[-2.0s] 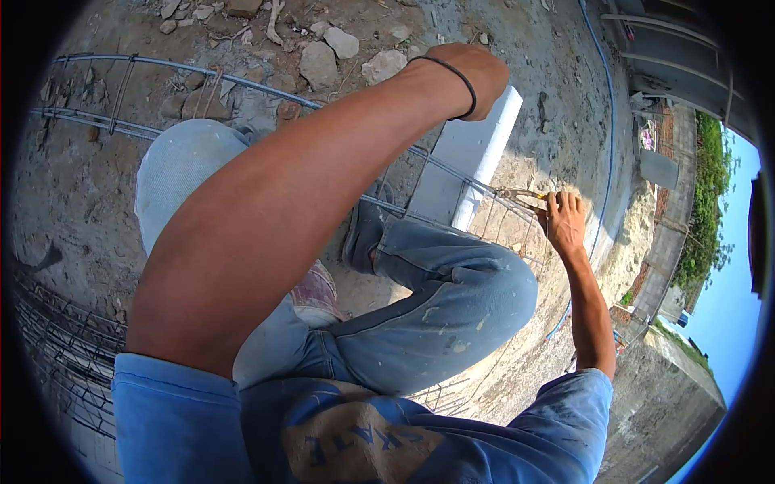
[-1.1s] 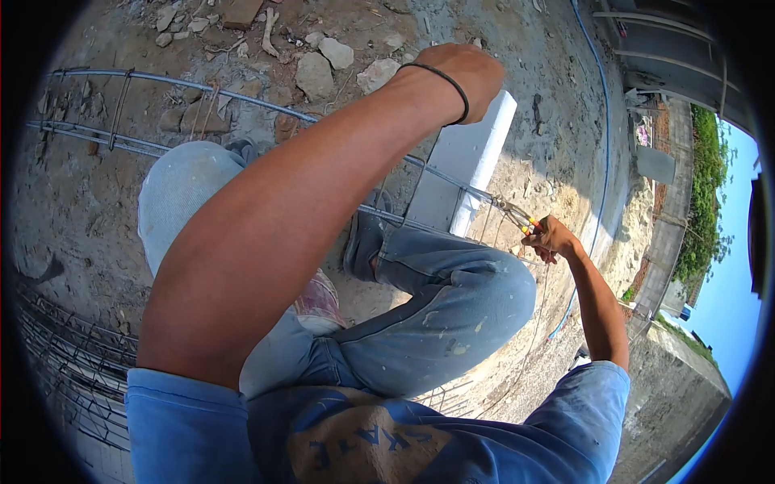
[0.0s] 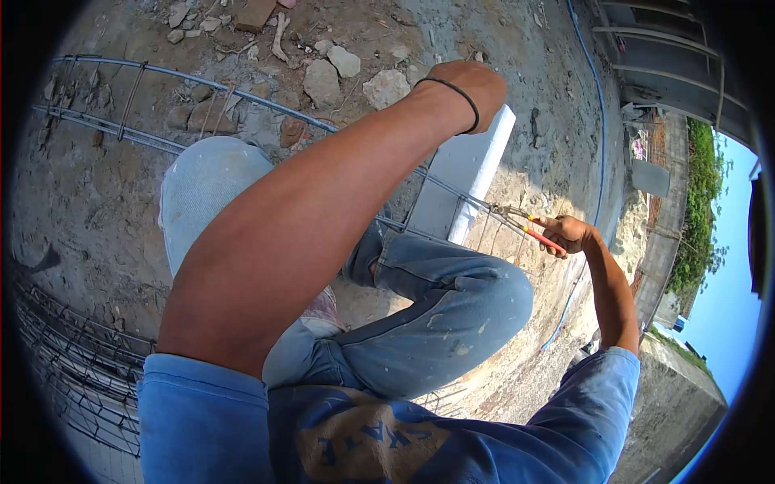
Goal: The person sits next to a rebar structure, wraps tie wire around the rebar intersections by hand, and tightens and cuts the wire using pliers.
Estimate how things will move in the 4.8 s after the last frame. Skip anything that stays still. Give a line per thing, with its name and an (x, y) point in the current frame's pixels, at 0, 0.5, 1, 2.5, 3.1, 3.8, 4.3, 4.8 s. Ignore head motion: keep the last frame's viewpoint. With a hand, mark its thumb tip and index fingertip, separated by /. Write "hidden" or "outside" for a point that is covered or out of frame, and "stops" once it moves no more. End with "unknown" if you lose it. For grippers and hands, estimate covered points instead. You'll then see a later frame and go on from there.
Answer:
pliers with red-yellow handles: (523, 226) (527, 214) (517, 228) (506, 210) (470, 223) (435, 226) (418, 223) (426, 224)
thin tie wire: hidden hidden hidden (544, 227) (412, 95) hidden hidden hidden
left hand: (480, 114)/(466, 105) (482, 109)/(471, 102) (481, 109)/(470, 100) (562, 193)/(528, 223) unknown
right hand: (541, 216)/(544, 247) (549, 230)/(549, 205) (525, 225)/(538, 247) (501, 244)/(516, 220) (488, 254)/(495, 247) (448, 254)/(452, 254) (445, 254)/(448, 249) (443, 253)/(446, 250)

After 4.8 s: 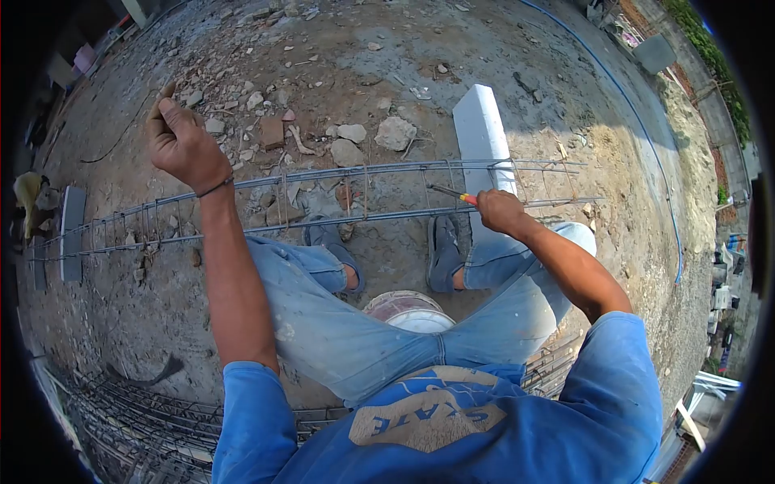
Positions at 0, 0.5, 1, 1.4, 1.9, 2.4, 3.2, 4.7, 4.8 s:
pliers with red-yellow handles: (461, 196) (467, 197) (520, 182) stops
thin tie wire: (130, 126) (142, 101) (227, 36) (493, 251) (439, 255) (442, 218) (446, 214) (457, 216) (458, 213)
left hand: (164, 101)/(173, 84) (188, 85)/(199, 69) (295, 83)/(298, 58) (485, 280)/(490, 266) (432, 266)/(435, 268) (435, 217)/(436, 212) (441, 203)/(444, 202) (445, 203)/(447, 203) (449, 204)/(448, 203)
right hand: (483, 206)/(485, 203) (488, 211)/(491, 210) (518, 201)/(535, 199) (506, 217)/(473, 220) (441, 248)/(442, 252) (446, 221)/(450, 223) (451, 216)/(453, 219) (460, 212)/(460, 213) (462, 210)/(461, 211)

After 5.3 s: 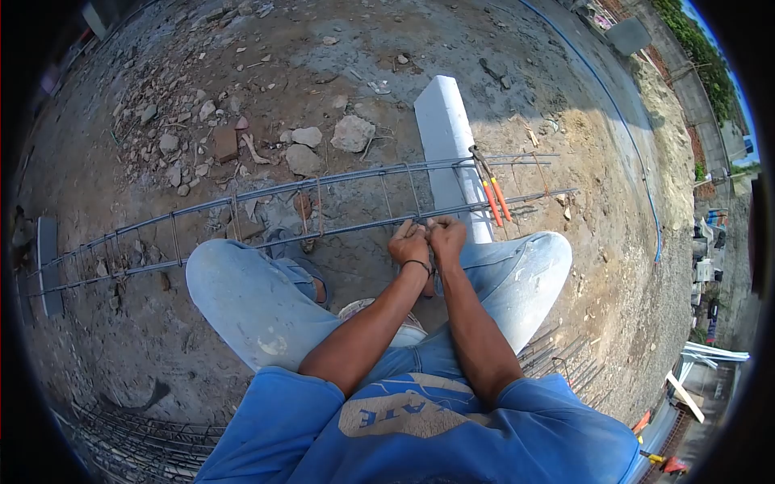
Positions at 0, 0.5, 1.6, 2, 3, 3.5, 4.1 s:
left hand: (421, 226)/(409, 219) (413, 231)/(416, 221) (418, 225)/(419, 220) (418, 223)/(419, 216) (423, 222)/(426, 214) (421, 224)/(425, 219) (419, 226)/(420, 224)
right hand: (431, 222)/(434, 221) (431, 215)/(435, 215) (423, 213)/(424, 205) (429, 222)/(426, 205) (421, 218)/(424, 215) (425, 223)/(426, 217) (417, 230)/(424, 224)

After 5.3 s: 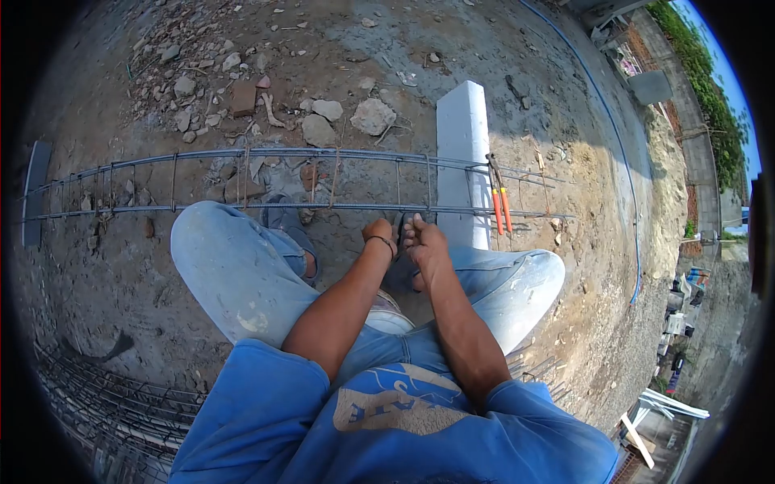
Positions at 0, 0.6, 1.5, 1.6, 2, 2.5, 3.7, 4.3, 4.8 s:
pliers with red-yellow handles: (499, 194) (497, 183) (440, 236) (440, 235) (438, 237) (434, 235) (450, 247) (446, 254) (466, 234)
thin tie wire: (397, 230) (431, 221) (430, 221) (429, 220) (428, 221) (429, 221) (431, 218) (428, 218) (434, 217)
left hand: (382, 222)/(384, 220) (434, 233)/(437, 224) (437, 246)/(434, 234) (437, 246)/(435, 233) (439, 249)/(432, 235) (438, 250)/(434, 235) (449, 221)/(454, 228) (447, 220)/(447, 232) (456, 214)/(464, 219)
right hand: (417, 213)/(410, 219) (494, 202)/(504, 192) (433, 262)/(436, 271) (433, 259)/(436, 267) (435, 261)/(439, 267) (425, 267)/(428, 273) (445, 262)/(453, 257) (431, 278)/(430, 274) (474, 238)/(482, 237)

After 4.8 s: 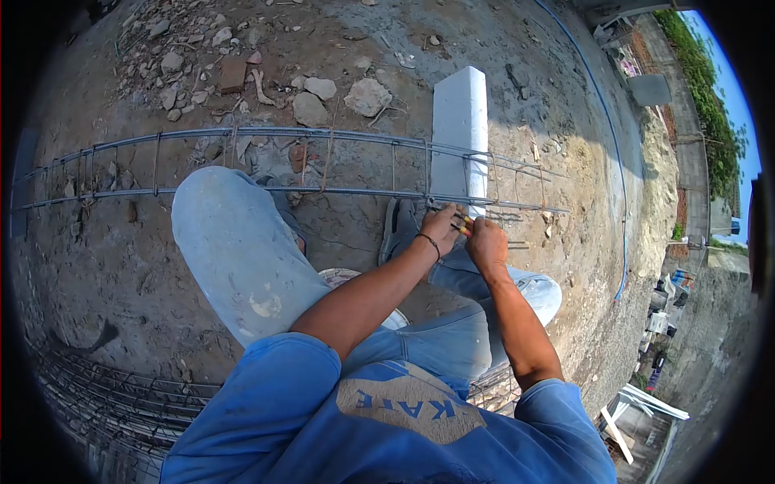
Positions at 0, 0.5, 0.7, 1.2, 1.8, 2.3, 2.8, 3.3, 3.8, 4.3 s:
pliers with red-yellow handles: (461, 224) (440, 247) (441, 247) (437, 298) (451, 250) (406, 228) (371, 244) (408, 171) (409, 149) (409, 149)
thin tie wire: (430, 206) (425, 207) (427, 206) hidden hidden hidden (332, 186) (277, 146) (339, 173) (348, 187)
left hand: (452, 203)/(461, 209) (448, 213)/(446, 223) (448, 211)/(444, 225) (427, 240)/(422, 251) (458, 206)/(467, 211) (383, 186)/(407, 190) (328, 170)/(344, 183) (275, 126)/(292, 138) (345, 171)/(341, 151) (356, 190)/(367, 191)
right hand: (469, 229)/(478, 228) (424, 256)/(423, 262) (421, 272)/(424, 275) (414, 281)/(410, 285) (427, 276)/(422, 273) (395, 281)/(384, 246) (383, 281)/(364, 240) (390, 200)/(400, 194) (361, 161)/(350, 163) (359, 150)/(354, 154)

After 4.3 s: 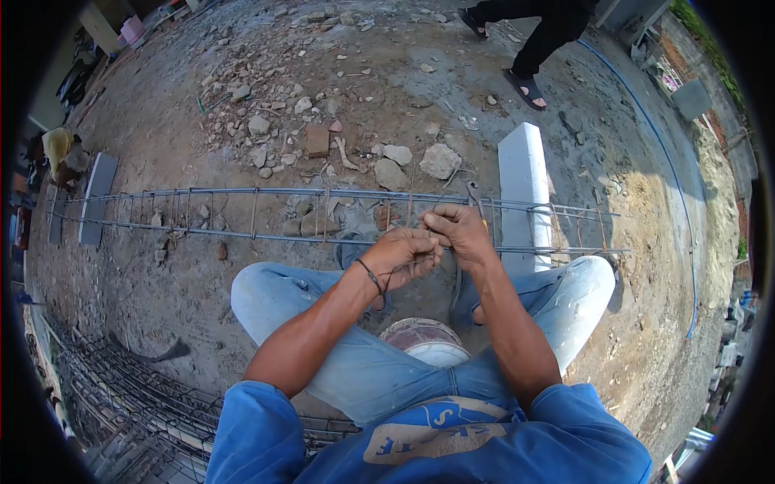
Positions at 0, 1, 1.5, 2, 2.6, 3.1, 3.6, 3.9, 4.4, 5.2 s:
thin tie wire: (426, 238) (391, 227) (413, 202) (411, 196) (409, 249) (405, 246) (407, 244) (411, 244) (414, 203) hidden
left hand: (433, 241)/(442, 242) (364, 209)/(369, 208) (409, 203)/(415, 198) (408, 203)/(408, 195) (409, 194)/(414, 196) (406, 192)/(409, 195) (406, 194)/(414, 187) (404, 194)/(409, 193) (410, 195)/(412, 195) (440, 122)/(442, 126)
right hand: (434, 209)/(430, 212) (441, 214)/(438, 211) (420, 191)/(424, 182) (405, 176)/(408, 178) (421, 199)/(424, 199) (410, 201)/(408, 200) (417, 201)/(414, 190) (432, 200)/(429, 194) (413, 181)/(414, 180) (405, 204)/(397, 190)

